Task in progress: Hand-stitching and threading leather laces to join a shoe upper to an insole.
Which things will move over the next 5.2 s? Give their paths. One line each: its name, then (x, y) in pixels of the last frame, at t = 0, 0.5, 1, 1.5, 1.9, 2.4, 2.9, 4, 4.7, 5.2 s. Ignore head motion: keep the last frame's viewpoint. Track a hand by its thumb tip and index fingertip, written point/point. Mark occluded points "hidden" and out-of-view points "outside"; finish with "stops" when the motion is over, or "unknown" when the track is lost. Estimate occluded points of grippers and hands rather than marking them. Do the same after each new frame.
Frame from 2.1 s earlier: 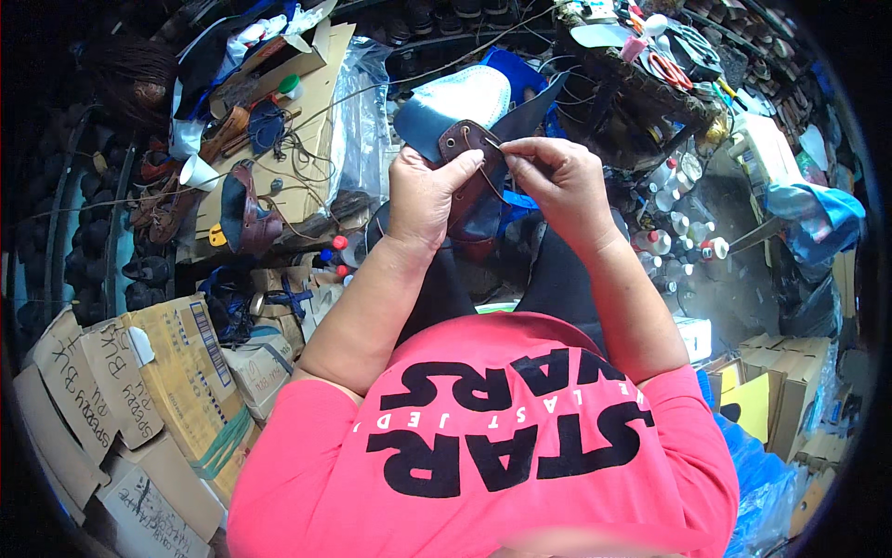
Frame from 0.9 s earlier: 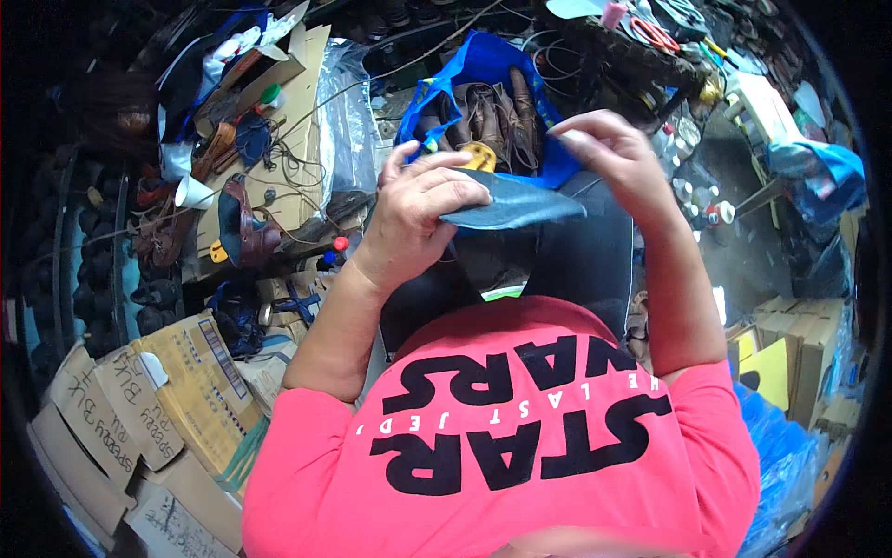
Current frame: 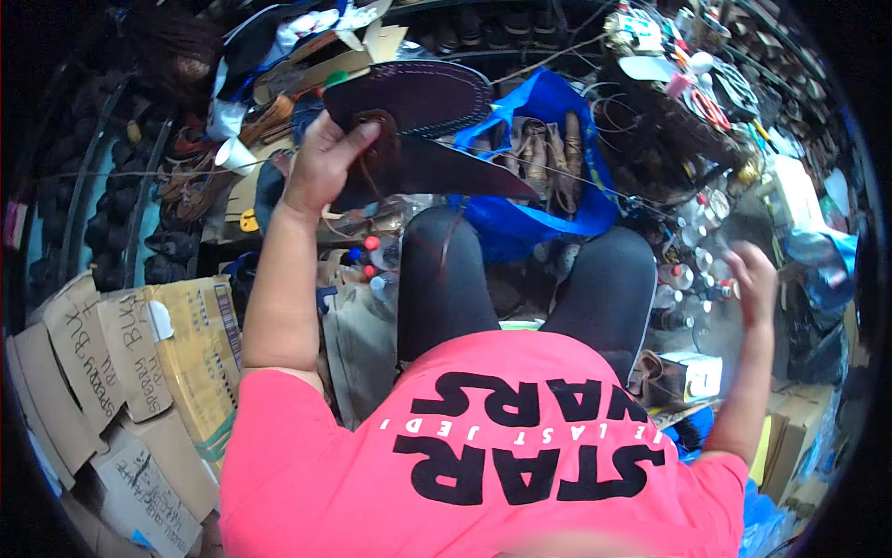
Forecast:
dark leather shoe upper with lace: (397, 139) (384, 238) (412, 235) (415, 235) (535, 232) (528, 226) (556, 234) (573, 237) (480, 248) (198, 216)
sewing needle with dark thread: (728, 254) (672, 226) (487, 214) (493, 219) hidden hidden hidden hidden (618, 221) (702, 258)
left hand: (370, 126)/(377, 107) (412, 177)/(460, 188) (476, 202)/(496, 218) (477, 190)/(494, 219) (513, 195)/(512, 188) (519, 203)/(518, 197) (527, 212)/(530, 203) (564, 220)/(562, 188) (414, 232)/(414, 159) (184, 166)/(185, 165)
right hand: (735, 257)/(736, 254) (685, 249)/(680, 229) (515, 232)/(505, 220) (516, 235)/(509, 223) (534, 248)/(534, 221) (585, 203)/(581, 184) (500, 262)/(492, 256) (599, 229)/(589, 193) (625, 221)/(629, 216) (721, 258)/(720, 249)

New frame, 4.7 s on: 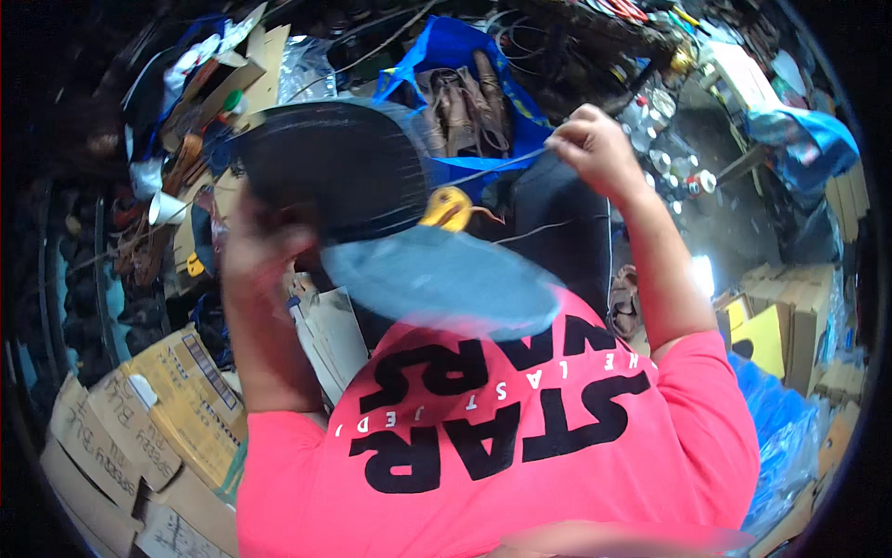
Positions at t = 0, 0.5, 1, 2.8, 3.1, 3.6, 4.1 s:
dark leather shoe upper with lace: (383, 223) (134, 288) (166, 273) (472, 185) (486, 184) (491, 181) (505, 182)
sewing needle with dark thread: (546, 145) (656, 160) (696, 185) hidden hidden hidden hidden
left hand: (306, 232)/(290, 157) (106, 249)/(106, 247) (149, 217)/(157, 212) (419, 150)/(419, 139) (434, 145)/(419, 141) (440, 143)/(424, 140) (458, 146)/(446, 127)
right hand: (553, 142)/(557, 136) (676, 156)/(673, 147) (701, 179)/(713, 169) (450, 183)/(437, 183) (470, 198)/(456, 195) (498, 193)/(481, 185) (532, 199)/(516, 185)

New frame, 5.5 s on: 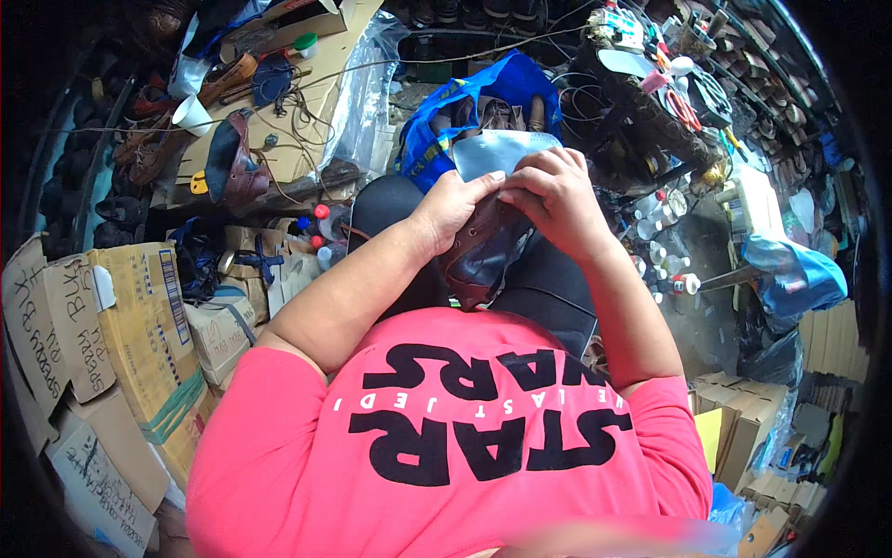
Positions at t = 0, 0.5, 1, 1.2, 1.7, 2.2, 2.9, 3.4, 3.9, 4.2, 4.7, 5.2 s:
dark leather shoe upper with lace: (491, 216) (532, 178) (364, 86) (419, 100) (493, 128) (494, 133) (560, 147) (561, 143) (557, 152) (558, 168) (525, 239) (552, 328)
sewing needle with dark thread: (500, 190) (679, 311) (739, 368) (679, 318) (537, 153) (518, 142) hidden hidden hidden (530, 157) (524, 222) (585, 175)
left hand: (498, 172)/(509, 178) (504, 161)/(510, 167) (347, 61)/(356, 64) (401, 64)/(409, 72) (504, 138)/(500, 125) (500, 147)/(487, 142) (516, 186)/(538, 166) (543, 187)/(542, 160) (526, 196)/(538, 174) (524, 204)/(536, 188) (504, 245)/(518, 232) (534, 303)/(549, 293)
right hand: (505, 198)/(512, 186) (443, 315)/(450, 287) (735, 350)/(737, 355) (682, 328)/(683, 319) (557, 175)/(553, 160) (532, 158)/(530, 149) (554, 190)/(550, 172) (552, 190)/(547, 171) (548, 203)/(547, 184) (545, 204)/(543, 188) (524, 234)/(516, 236) (618, 160)/(618, 165)

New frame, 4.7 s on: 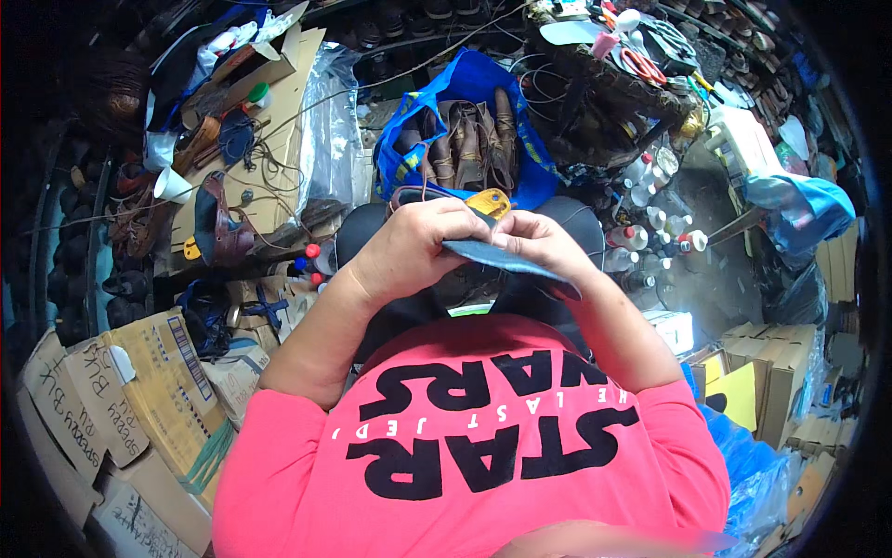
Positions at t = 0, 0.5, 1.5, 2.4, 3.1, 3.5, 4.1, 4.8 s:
dark leather shoe upper with lace: (495, 244) (539, 328) (458, 243) (443, 254) (456, 236) (437, 261) (417, 278) (450, 242)
sewing needle with dark thread: (493, 226) (551, 161) hidden hidden hidden (466, 181) (399, 232) hidden
left hand: (475, 254)/(485, 239) (517, 305)/(529, 293) (431, 234)/(440, 201) (404, 278)/(400, 286) (391, 264)/(417, 243) (373, 241)/(371, 231) (369, 235)/(347, 214) (393, 248)/(372, 229)
right hand: (495, 238)/(489, 240) (582, 137)/(582, 142) (512, 220)/(498, 207) (427, 251)/(426, 253) (426, 266)/(414, 234) (485, 204)/(458, 175) (433, 240)/(423, 231) (434, 244)/(427, 232)

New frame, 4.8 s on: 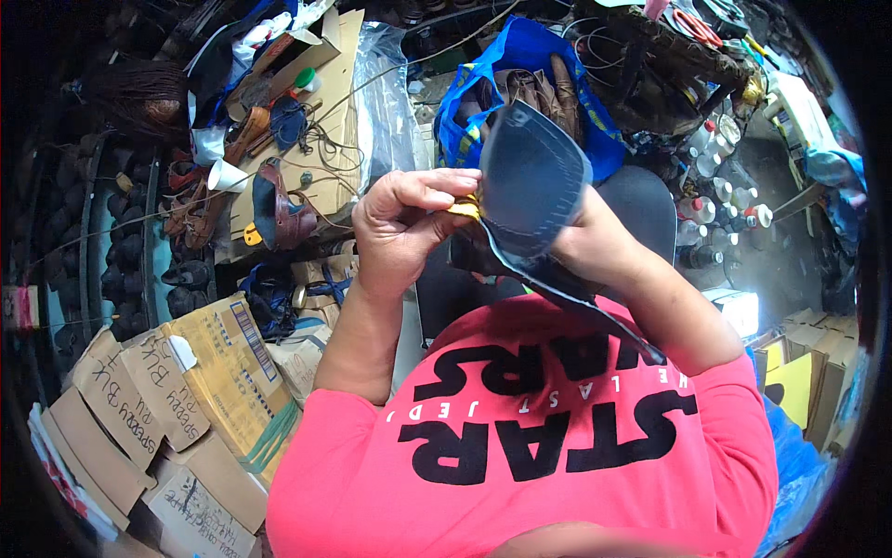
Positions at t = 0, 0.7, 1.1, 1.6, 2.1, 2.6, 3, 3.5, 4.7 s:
dark leather shoe upper with lace: (527, 216) (528, 193) (517, 205) (509, 147) (429, 89) (469, 220) (470, 233) (500, 243) (535, 196)
sewing needle with dark thread: hidden hidden (524, 169) (709, 128) (849, 315) (670, 215) hidden hidden hidden
left hand: (466, 224)/(443, 204) (478, 175)/(475, 162) (513, 175)/(509, 163) (491, 142)/(490, 132) (397, 78)/(391, 74) (468, 261)/(468, 252) (471, 272)/(469, 265) (479, 302)/(475, 297) (504, 178)/(488, 169)
right hand: (510, 218)/(501, 205) (631, 124)/(616, 109) (532, 178)/(535, 166) (784, 117)/(764, 133) (848, 307)/(851, 308) (675, 224)/(674, 203) (500, 233)/(462, 211) (613, 98)/(575, 105) (571, 178)/(552, 161)

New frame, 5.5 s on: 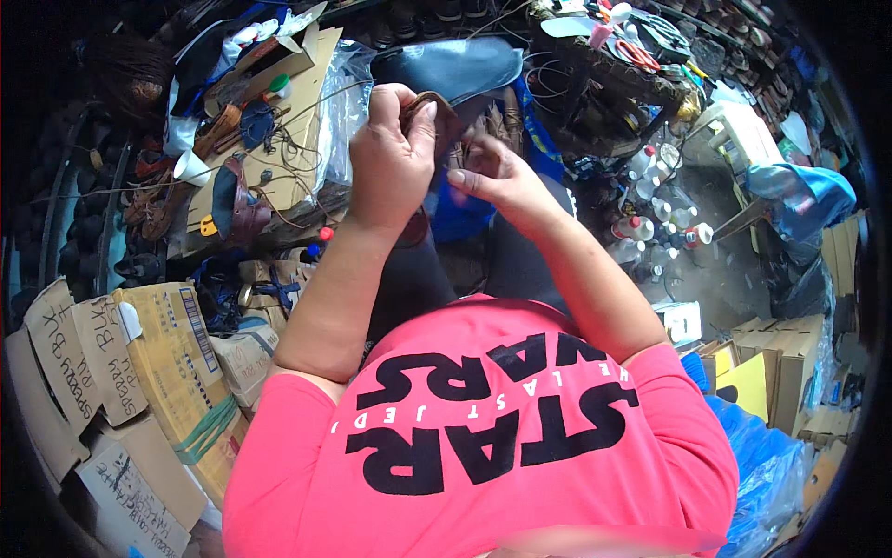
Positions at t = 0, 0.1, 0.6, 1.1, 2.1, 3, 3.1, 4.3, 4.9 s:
dark leather shoe upper with lace: (443, 105) (411, 108) (443, 149) (484, 217) (474, 229) (478, 237) (479, 236) (471, 235) (471, 235)
sewing needle with dark thread: hidden (479, 182) (788, 250) (695, 324) (500, 211) (494, 230) (494, 232) (686, 257) (824, 368)
left hand: (425, 104)/(408, 102) (387, 105)/(370, 104) (420, 152)/(423, 142) (495, 276)/(489, 209) (483, 292)/(482, 227) (475, 235)/(483, 215) (481, 231)/(488, 215) (207, 245)/(217, 261) (535, 193)/(535, 186)
right hand: (464, 172)/(461, 140) (496, 177)/(487, 171) (788, 247)/(789, 258) (710, 299)/(694, 311) (498, 215)/(507, 206) (505, 244)/(507, 227) (504, 249)/(506, 232) (733, 245)/(734, 257) unknown

